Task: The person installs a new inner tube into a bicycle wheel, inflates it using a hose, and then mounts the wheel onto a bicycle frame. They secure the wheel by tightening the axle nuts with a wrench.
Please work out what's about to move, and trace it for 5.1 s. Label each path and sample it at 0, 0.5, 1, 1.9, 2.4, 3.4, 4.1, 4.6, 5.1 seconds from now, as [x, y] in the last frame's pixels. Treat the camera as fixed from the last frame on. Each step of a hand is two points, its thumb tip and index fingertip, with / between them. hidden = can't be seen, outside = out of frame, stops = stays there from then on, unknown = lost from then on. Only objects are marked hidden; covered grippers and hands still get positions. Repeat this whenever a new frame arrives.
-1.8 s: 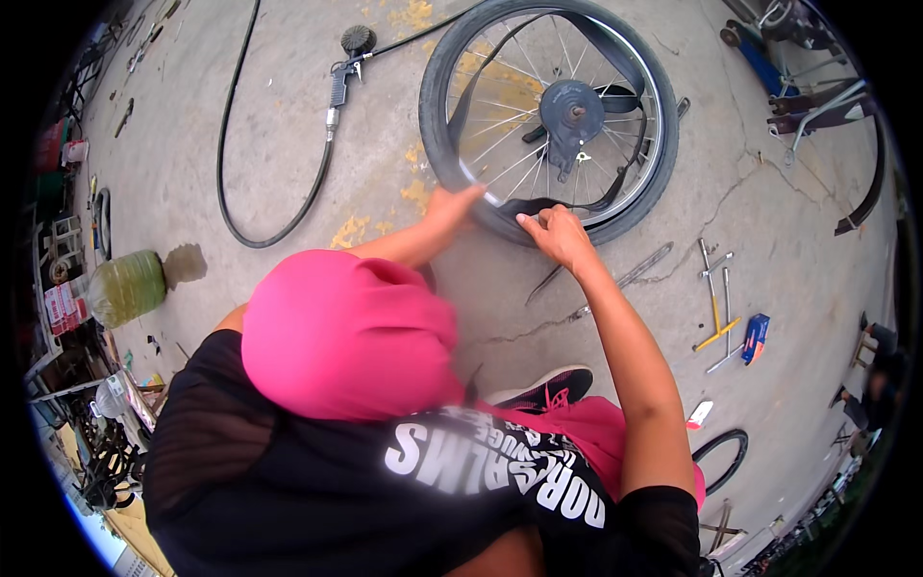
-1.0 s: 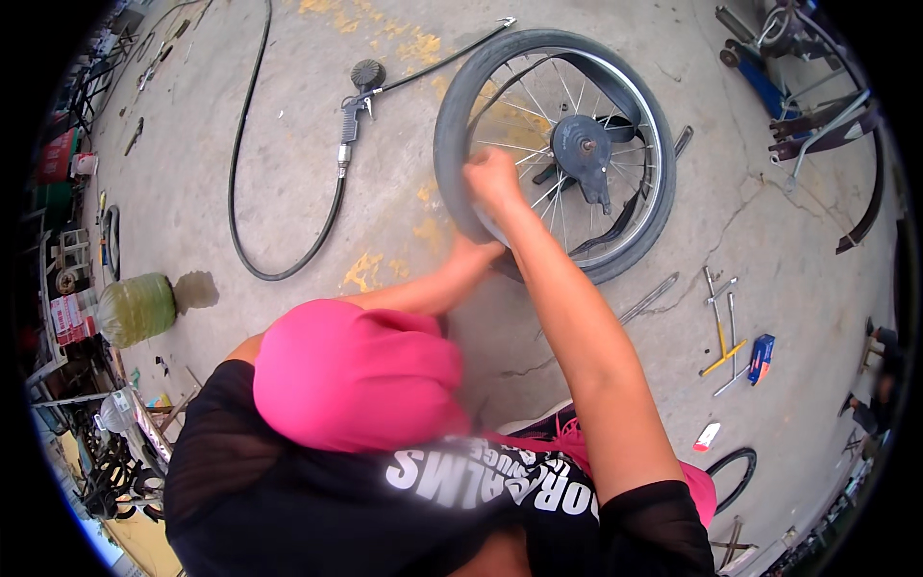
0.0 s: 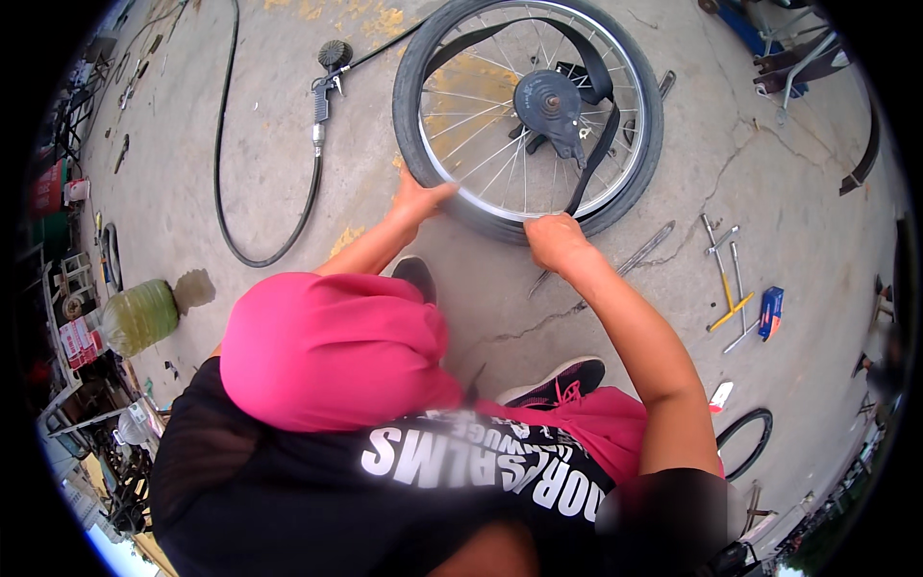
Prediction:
black rubber inner tube: [600, 79] [598, 86] [600, 98] [584, 125] [586, 137] [585, 145] [585, 148] [589, 143] [603, 198]
left hand: [452, 181]/[420, 152] [481, 241]/[487, 224] [444, 213]/[448, 191] [493, 243]/[495, 221] [473, 232]/[476, 221] [458, 224]/[463, 209] [442, 219]/[451, 199] [476, 233]/[486, 228] [447, 214]/[456, 215]
right hand: [542, 243]/[540, 239] [518, 241]/[528, 237] [587, 217]/[582, 215] [504, 239]/[513, 230] [579, 254]/[566, 247] [577, 238]/[578, 235] [546, 257]/[555, 246] [570, 157]/[566, 139] [580, 224]/[557, 192]

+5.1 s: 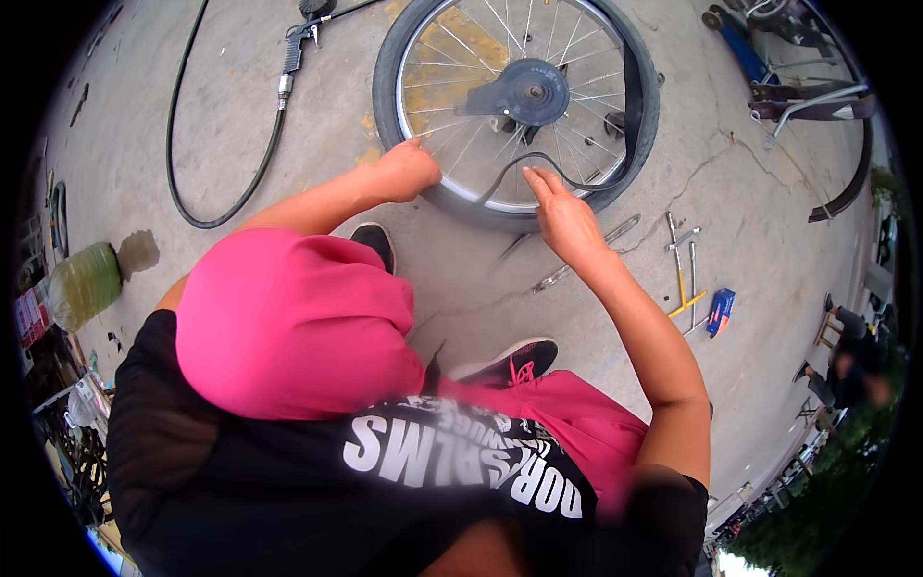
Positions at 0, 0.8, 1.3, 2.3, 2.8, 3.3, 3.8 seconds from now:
black rubber inner tube: [577, 183] [569, 180] [570, 188] [601, 184] [594, 191] stops
left hand: [408, 181]/[417, 183] [403, 183]/[409, 175] [434, 215]/[444, 191] [444, 215]/[464, 203] [456, 226]/[461, 202] [453, 220]/[473, 195] [444, 219]/[449, 205]
right hand: [549, 206]/[531, 171] [521, 210]/[522, 209] [488, 223]/[492, 212] [535, 222]/[533, 216] [490, 224]/[492, 219] [524, 218]/[523, 212] [519, 224]/[520, 225]

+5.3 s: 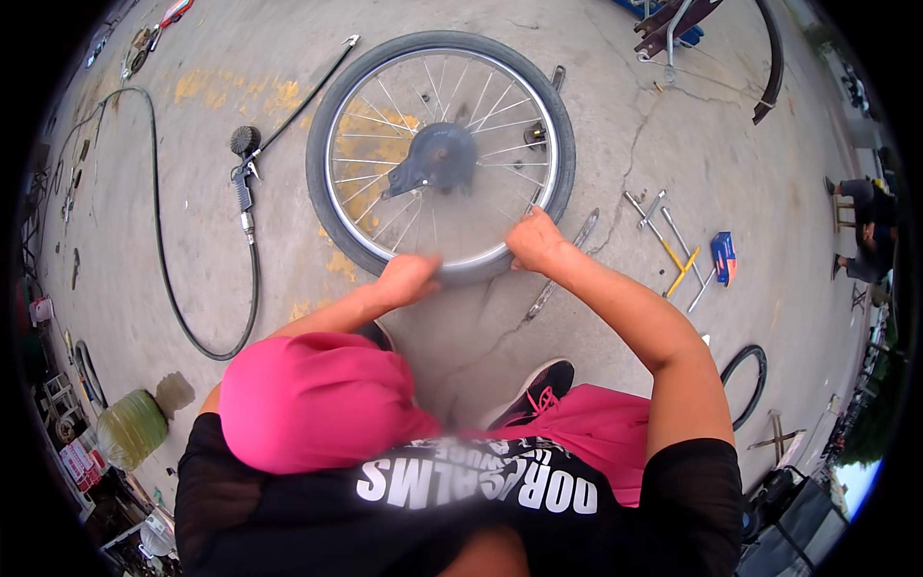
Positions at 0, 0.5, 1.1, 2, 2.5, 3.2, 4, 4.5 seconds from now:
spoked bicycle wheel with gray tire: [440, 157] [442, 155] [443, 157] [440, 154] [351, 146] [318, 165] [334, 146] [335, 146]
left hand: [435, 288]/[430, 271] [437, 284]/[432, 269] [397, 221]/[393, 222] [312, 167]/[297, 163] [336, 66]/[344, 11] [294, 69]/[279, 60] [284, 59]/[277, 40] [260, 64]/[252, 47]
right hand: [521, 259]/[525, 251] [536, 248]/[533, 235] [553, 161]/[577, 154] [552, 121]/[551, 125] [468, 119]/[485, 84] [437, 130]/[465, 78] [465, 130]/[485, 102] [478, 131]/[479, 120]

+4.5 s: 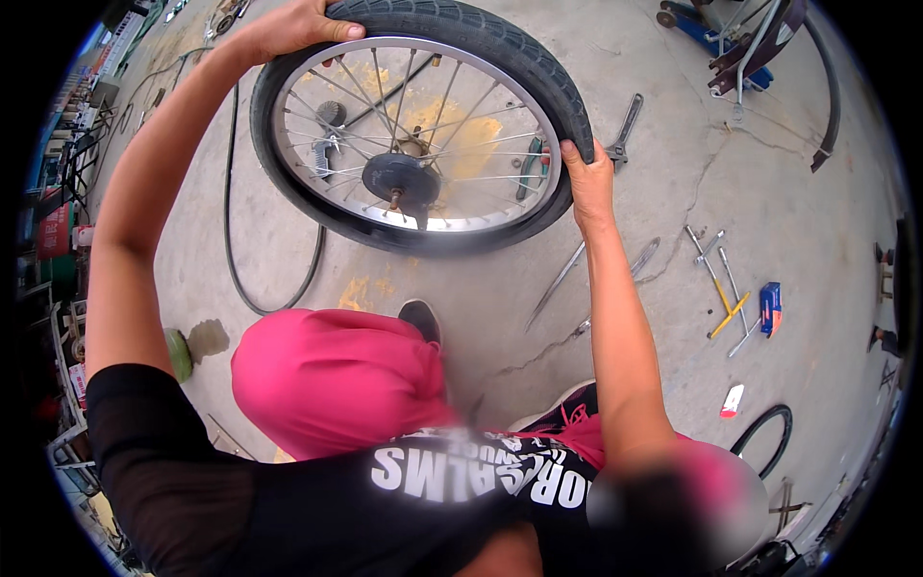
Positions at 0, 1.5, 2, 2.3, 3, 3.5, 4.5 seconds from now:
spoked bicycle wheel with gray tire: [423, 130] [441, 141] [489, 200] [498, 208] stops
left hand: [365, 41]/[352, 27] [333, 60]/[336, 78] [386, 130]/[388, 148] [403, 142]/[401, 161] [386, 163]/[397, 181] [380, 181]/[391, 202] [384, 215]/[401, 229]
right hand: [556, 139]/[557, 131] [609, 168]/[584, 178] [618, 171]/[610, 192] [614, 175]/[611, 197] [622, 205]/[611, 220] [620, 230]/[605, 244] [605, 271]/[586, 280]

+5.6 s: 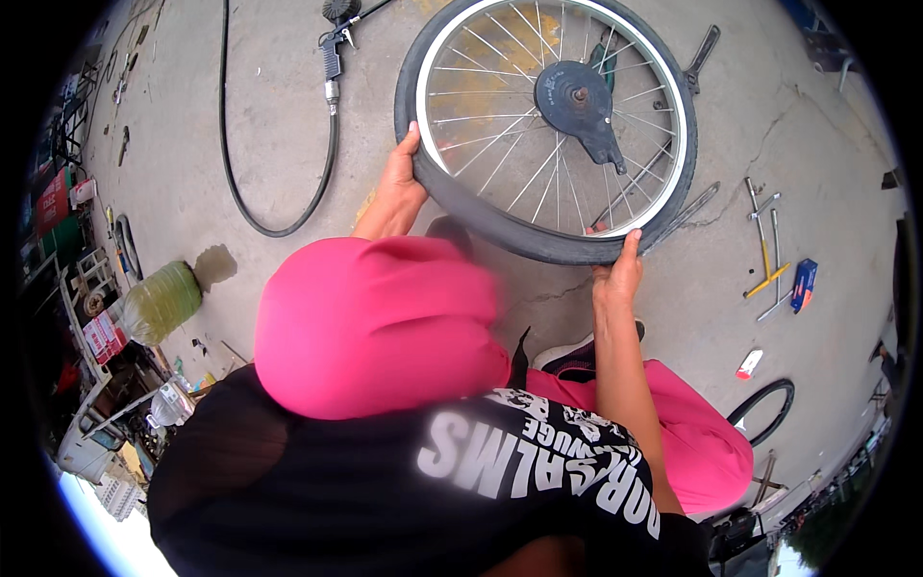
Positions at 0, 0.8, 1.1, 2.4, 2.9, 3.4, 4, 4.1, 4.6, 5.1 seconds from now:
left hand: [408, 121]/[428, 129] [418, 140]/[437, 150] [414, 129]/[433, 139] [462, 196]/[465, 176] [448, 178]/[456, 165] [437, 139]/[449, 140] [437, 131]/[445, 124] [437, 127]/[439, 114] [441, 93]/[443, 101] [432, 91]/[452, 99]
right hand: [638, 230]/[621, 228] [598, 236]/[587, 231] [587, 237]/[570, 234] [449, 182]/[450, 150] [440, 167]/[458, 139] [433, 121]/[443, 111] [439, 121]/[460, 106] [440, 103]/[468, 81] [438, 71]/[474, 75] [436, 73]/[477, 84]

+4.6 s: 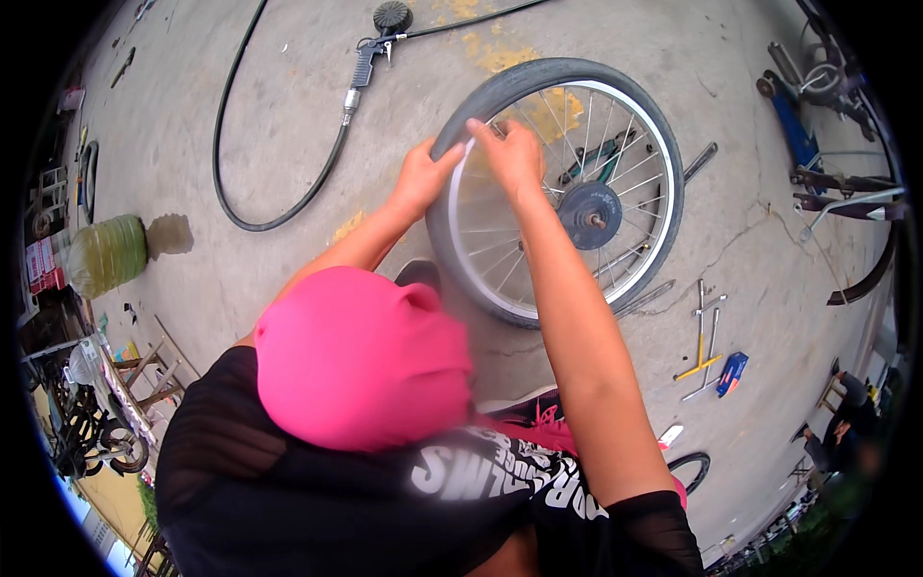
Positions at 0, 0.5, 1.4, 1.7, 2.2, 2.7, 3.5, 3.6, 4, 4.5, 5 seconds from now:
left hand: [463, 146]/[459, 151] [456, 141]/[468, 153] [504, 92]/[486, 99] [519, 87]/[497, 103] [518, 108]/[502, 97] [499, 103]/[483, 81] [488, 96]/[470, 88] [467, 102]/[451, 93] [462, 205]/[453, 196] [468, 216]/[466, 212] [471, 217]/[468, 213]
right hand: [469, 124]/[494, 136] [466, 125]/[494, 145] [458, 142]/[474, 160] [463, 140]/[480, 162] [461, 146]/[478, 165] [675, 237]/[686, 239] [607, 302]/[594, 322] [625, 300]/[612, 317] [588, 314]/[580, 337] [507, 260]/[498, 251] [506, 252]/[502, 251]

